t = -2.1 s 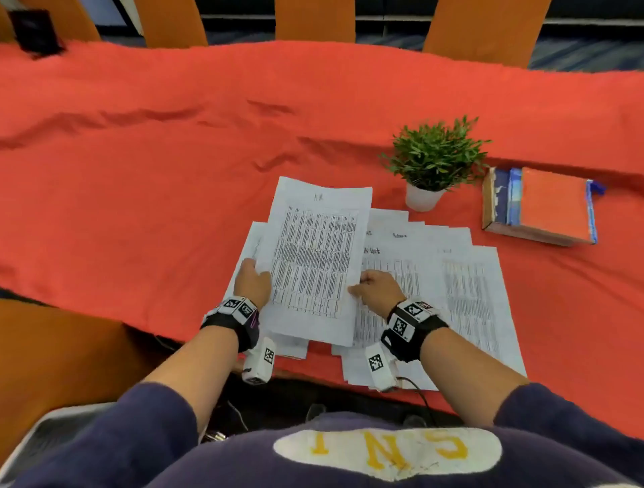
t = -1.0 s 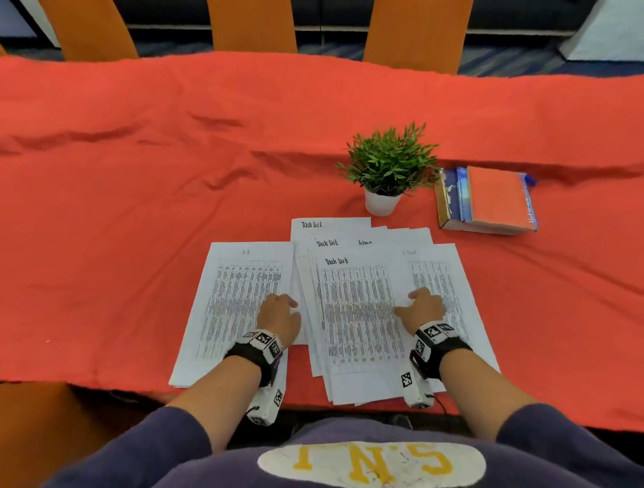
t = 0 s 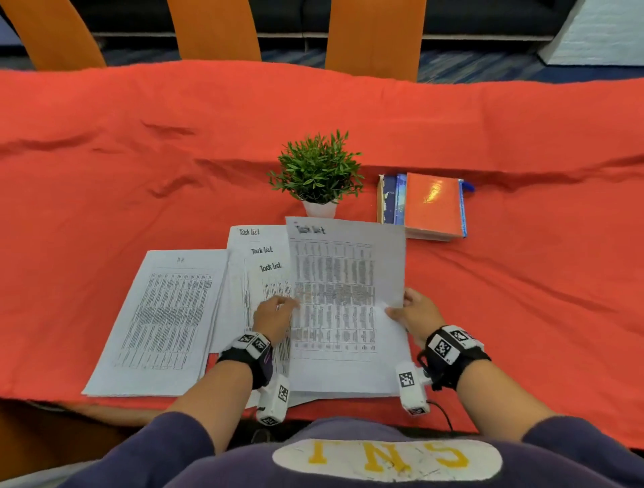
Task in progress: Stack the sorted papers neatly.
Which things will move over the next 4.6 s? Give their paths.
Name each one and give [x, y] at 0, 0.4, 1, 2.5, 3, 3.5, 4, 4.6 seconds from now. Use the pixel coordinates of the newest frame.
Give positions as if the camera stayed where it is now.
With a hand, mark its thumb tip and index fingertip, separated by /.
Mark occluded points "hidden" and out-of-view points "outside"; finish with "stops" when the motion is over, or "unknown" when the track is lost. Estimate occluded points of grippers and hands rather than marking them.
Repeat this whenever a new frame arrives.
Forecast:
bundle of printed sheets: [344, 305] [424, 307] [436, 308] [406, 297] [410, 292] [422, 290] [438, 278] [365, 300]
sheet with faint Task list heading: [347, 308] [347, 308] [333, 281] [395, 287] [400, 286] [414, 284] [431, 272] hidden
sheet with bold Task list heading: [272, 287] [272, 287] hidden [311, 323] [312, 321] [302, 311] [321, 288] [364, 300]
left hand: [295, 299]/[289, 301] [324, 315]/[285, 305] [295, 274]/[297, 266] [263, 325]/[262, 324] [276, 317]/[267, 315] [256, 299]/[258, 305] [282, 271]/[273, 280] [315, 282]/[308, 281]
right hand: [386, 315]/[385, 297] [458, 332]/[459, 315] [477, 324]/[472, 310] [440, 307]/[437, 294] [445, 307]/[442, 292] [455, 308]/[453, 294] [470, 298]/[468, 282] [406, 278]/[399, 287]

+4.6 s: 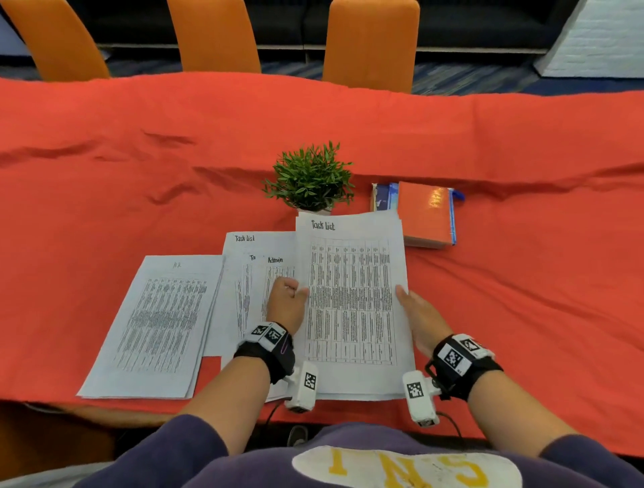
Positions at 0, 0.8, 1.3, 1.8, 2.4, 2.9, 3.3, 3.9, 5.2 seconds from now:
bundle of printed sheets: [352, 305] [398, 307] [394, 297] [362, 296] [414, 299] [413, 295] [398, 293] [401, 298] [324, 288]
sheet with bold Task list heading: [352, 305] [398, 307] [394, 297] hidden hidden hidden hidden hidden hidden
sheet headed Admin: [280, 274] [294, 316] [293, 287] [362, 295] [413, 299] [413, 295] [398, 293] [401, 298] hidden
sheet headed Admin: [307, 257] [307, 257] [307, 257] [307, 257] [307, 257] [318, 309] [300, 318] [303, 317] [324, 288]
left hand: [304, 287]/[298, 286] [257, 319]/[251, 301] [252, 288]/[255, 288] [318, 300]/[302, 290] [302, 330]/[287, 307] [287, 328]/[273, 313] [276, 342]/[254, 324] [277, 340]/[261, 318] [275, 287]/[266, 285]
right hand: [392, 284]/[387, 293] [426, 322]/[428, 309] [418, 305]/[419, 293] [395, 308]/[394, 293] [447, 312]/[446, 298] [445, 309]/[444, 294] [429, 306]/[429, 292] [433, 311]/[434, 297] [360, 295]/[359, 282]

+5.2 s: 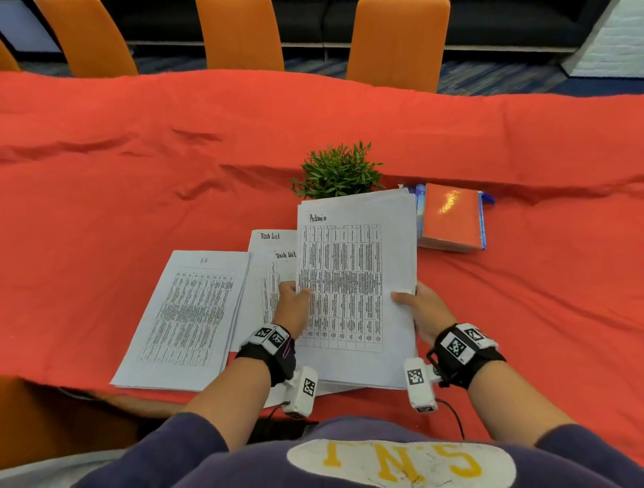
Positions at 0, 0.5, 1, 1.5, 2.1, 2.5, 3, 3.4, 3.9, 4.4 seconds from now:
bundle of printed sheets: [354, 289] [282, 286] [221, 293] [224, 287] [215, 298] [236, 296] [277, 285] [315, 280] [220, 298] [209, 302]
sheet headed Admin: [354, 289] [279, 286] [217, 292] [219, 286] [210, 297] [231, 296] [270, 285] hidden hidden hidden
untitled printed table sheets: hidden [321, 307] [321, 307] [309, 292] [299, 306] [317, 291] [314, 256] [281, 276] [210, 295] [199, 300]
sheets headed ADMIN in capitals: hidden hidden hidden hidden hidden hidden hidden hidden [330, 304] [337, 293]
left hand: [305, 287]/[295, 283] [247, 292]/[247, 284] [190, 303]/[186, 295] [193, 297]/[191, 289] [183, 310]/[182, 301] [203, 302]/[198, 296] [260, 289]/[256, 280] [257, 268]/[265, 272] [181, 305]/[180, 297] [169, 317]/[164, 306]
right hand: [391, 297]/[389, 284] [354, 294]/[363, 294] [359, 323]/[388, 308] [368, 303]/[368, 293] [348, 309]/[360, 298] [379, 293]/[379, 289] [385, 271]/[387, 262] [348, 278]/[355, 267] [346, 309]/[371, 295] [361, 296]/[364, 295]

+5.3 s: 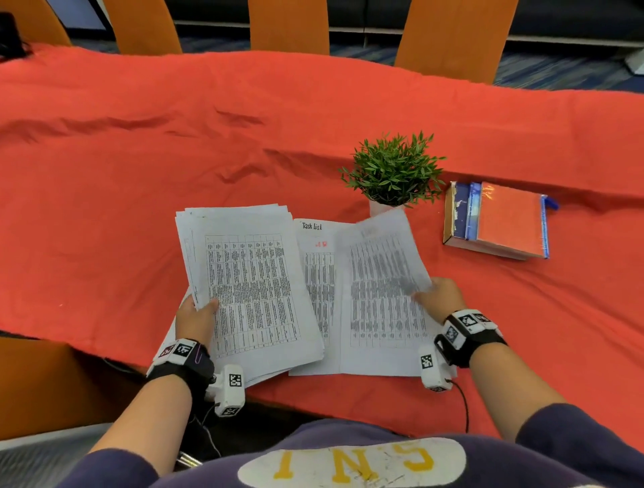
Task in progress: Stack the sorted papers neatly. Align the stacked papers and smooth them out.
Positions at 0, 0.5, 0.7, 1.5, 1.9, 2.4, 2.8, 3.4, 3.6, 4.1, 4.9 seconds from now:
bundle of printed sheets: [252, 292] [300, 280] [365, 277] [249, 280] [235, 290] [235, 293] [266, 287] [363, 281] [445, 293] [475, 240] [468, 273]
untitled printed table sheets: [252, 292] [300, 280] hidden hidden hidden hidden hidden hidden hidden hidden hidden
sheets headed ADMIN in capitals: [387, 287] [391, 260] [373, 273] [251, 279] [237, 288] [238, 290] [268, 284] [364, 276] hidden hidden hidden
sheet with red HR heading: [320, 282] [320, 282] [320, 282] [320, 282] [328, 276] [325, 274] [383, 268] outside hidden hidden hidden
left hand: [215, 300]/[211, 289] [291, 283]/[288, 277] [313, 282]/[314, 277] [213, 295]/[208, 282] [199, 309]/[192, 297] [198, 311]/[193, 300] [229, 298]/[223, 287] [347, 283]/[345, 274] [397, 285]/[399, 278] [420, 262]/[416, 245] [440, 255]/[427, 234]
right hand: [412, 290]/[415, 291] [421, 277]/[421, 267] [406, 279]/[404, 270] [361, 299]/[386, 284] [367, 295]/[373, 294] [359, 291]/[371, 282] [398, 287]/[400, 281] [495, 285]/[496, 278] [493, 296]/[494, 281] [507, 279]/[517, 254] [506, 276]/[520, 248]

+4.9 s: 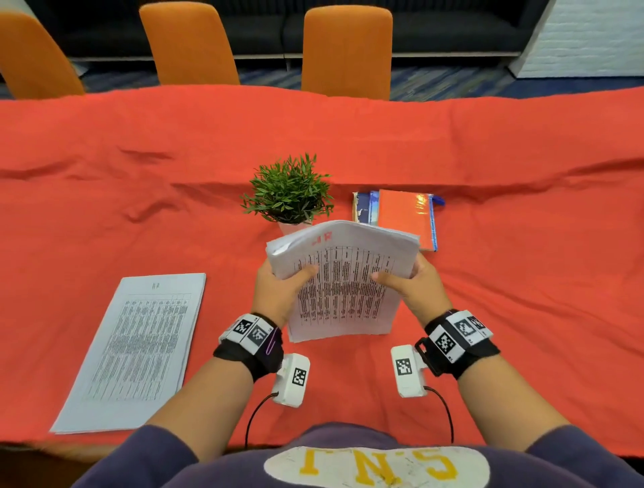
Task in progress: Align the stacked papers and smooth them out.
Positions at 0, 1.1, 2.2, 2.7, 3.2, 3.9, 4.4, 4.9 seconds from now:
bundle of printed sheets: [342, 280] [344, 285] [346, 288] [345, 288] [345, 286] [339, 267] [338, 272] [320, 219]
sheet with red HR heading: [342, 280] [343, 286] [345, 288] [345, 292] [345, 293] [339, 268] [338, 273] [319, 219]
left hand: [314, 268]/[303, 250] [291, 260]/[272, 229] [286, 247]/[291, 243] [293, 262]/[293, 239] [263, 237]/[280, 225] [281, 244]/[284, 232] [290, 254]/[286, 239] [255, 232]/[251, 218]
right hand: [374, 277]/[382, 250] [378, 286]/[375, 275] [378, 287]/[375, 273] [378, 285]/[376, 275] [376, 284]/[375, 275] [374, 267]/[372, 255] [359, 285]/[360, 271] [391, 266]/[385, 251]

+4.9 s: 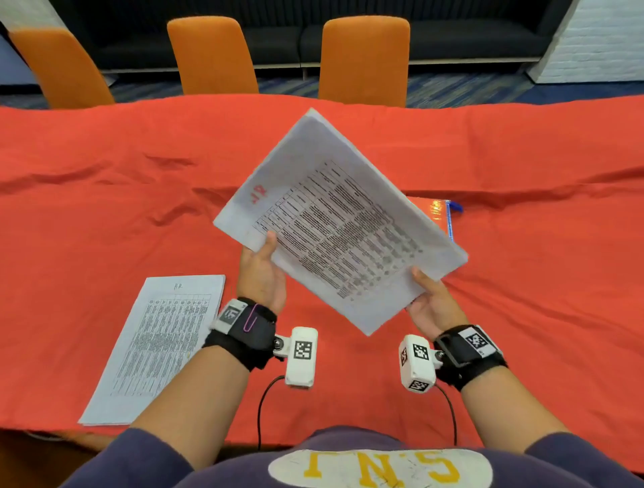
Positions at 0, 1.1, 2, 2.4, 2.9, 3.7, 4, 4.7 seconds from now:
bundle of printed sheets: [339, 223] [349, 314] [362, 287] [353, 285] [347, 298] [192, 295] [157, 327] [163, 343]
sheet with red HR heading: [339, 223] [349, 314] [362, 287] [353, 285] [347, 298] [192, 295] [157, 327] [163, 343]
left hand: [277, 235]/[273, 221] [286, 311]/[282, 298] [312, 259]/[302, 258] [304, 264]/[295, 254] [310, 308]/[300, 289] [135, 310]/[143, 300] [103, 337]/[110, 329] [121, 345]/[128, 344]
right hand: [409, 270]/[403, 255] [401, 324]/[404, 305] [386, 260]/[388, 264] [385, 274]/[382, 266] [376, 316]/[372, 303] [237, 310]/[234, 313] [196, 337]/[197, 338] [196, 343]/[201, 347]

